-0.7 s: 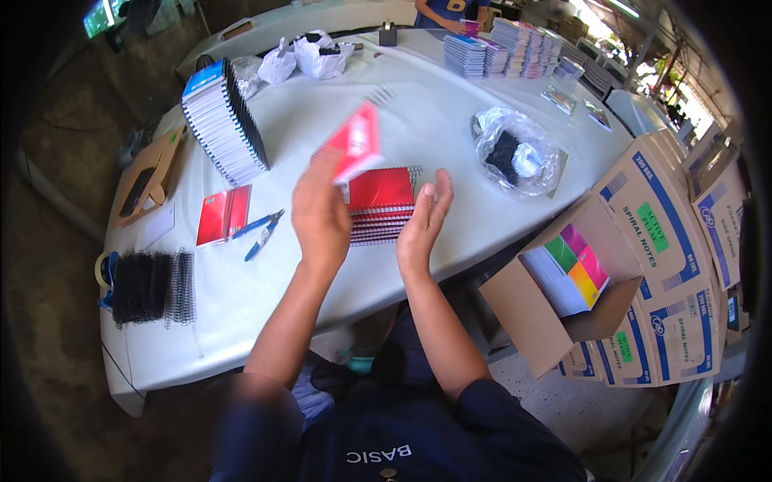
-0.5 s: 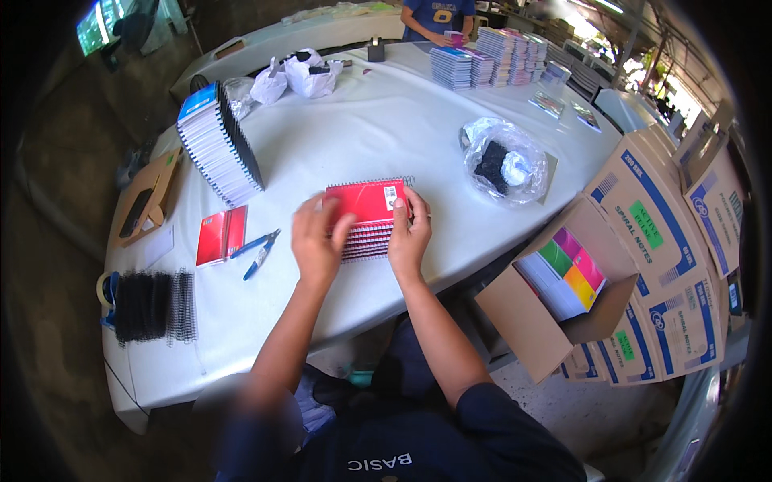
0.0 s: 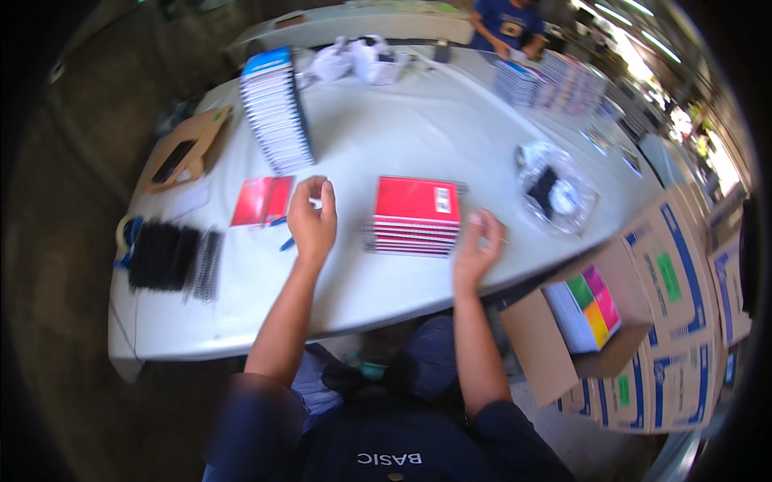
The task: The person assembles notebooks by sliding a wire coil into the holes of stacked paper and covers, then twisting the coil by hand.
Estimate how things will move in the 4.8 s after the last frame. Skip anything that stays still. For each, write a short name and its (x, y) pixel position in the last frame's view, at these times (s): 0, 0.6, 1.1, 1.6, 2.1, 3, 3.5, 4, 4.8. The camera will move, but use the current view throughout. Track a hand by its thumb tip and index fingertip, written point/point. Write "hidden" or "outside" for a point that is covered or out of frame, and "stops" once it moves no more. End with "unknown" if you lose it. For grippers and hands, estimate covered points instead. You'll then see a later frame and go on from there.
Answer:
red notebook with punched loose pages: (257, 201) (272, 229) (333, 278) (331, 274) (333, 272) (323, 292) (324, 321) (329, 316) (342, 313)
black wire coil: hidden hidden hidden (208, 254) (278, 269) (268, 290) (263, 304) (271, 291) (279, 288)
left hand: (326, 185)/(324, 184) (276, 246)/(272, 247) (314, 295)/(309, 269) (211, 249)/(203, 253) (284, 262)/(283, 283) (313, 300)/(293, 255) (314, 342)/(256, 285) (344, 380)/(326, 323) (362, 336)/(343, 285)
right hand: (476, 218)/(479, 211) (350, 271)/(346, 250) (344, 281)/(334, 267) (348, 279)/(336, 263) (347, 277)/(339, 263) (340, 297)/(329, 281) (335, 323)/(316, 307) (339, 322)/(320, 299) (332, 316)/(319, 299)

